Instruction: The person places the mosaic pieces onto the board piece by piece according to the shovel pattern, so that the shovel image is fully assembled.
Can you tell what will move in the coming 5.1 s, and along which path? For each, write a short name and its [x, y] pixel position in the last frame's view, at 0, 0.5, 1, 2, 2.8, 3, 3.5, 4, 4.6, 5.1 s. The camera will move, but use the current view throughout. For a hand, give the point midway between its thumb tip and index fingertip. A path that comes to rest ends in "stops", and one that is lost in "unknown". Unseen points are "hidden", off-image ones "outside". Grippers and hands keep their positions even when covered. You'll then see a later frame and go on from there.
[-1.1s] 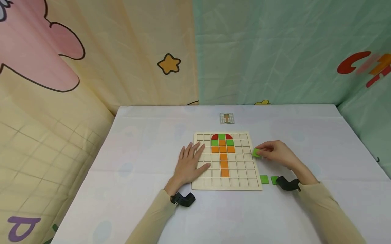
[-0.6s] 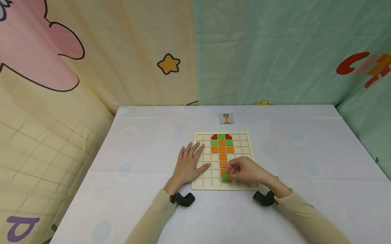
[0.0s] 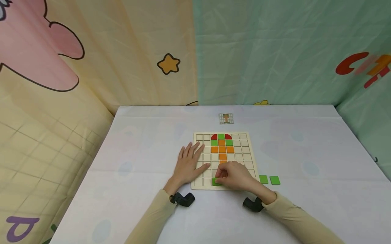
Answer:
green square mosaic tile: [264, 179] [264, 179] [264, 178] [265, 178] [244, 177] [235, 181] [225, 182] stops
right hand: [216, 182] [216, 182] [231, 175] [264, 180] [245, 176] [236, 182] [226, 183] [226, 183] [232, 183] [266, 179]

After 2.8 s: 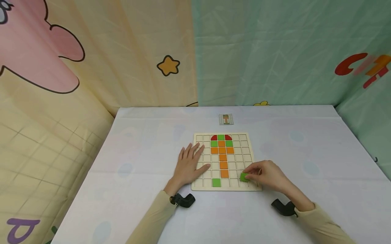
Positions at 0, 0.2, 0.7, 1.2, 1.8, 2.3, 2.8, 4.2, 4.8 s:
green square mosaic tile: [244, 178] [235, 182] [225, 183] stops
green square mosaic tile: [275, 180] [275, 180] [275, 180] [275, 180] [275, 180] [275, 180] [275, 181] [245, 179] [235, 181]
right hand: [244, 177] [236, 182] [226, 184] [226, 183] [232, 184] [265, 179] [276, 184] [249, 181] [237, 182]

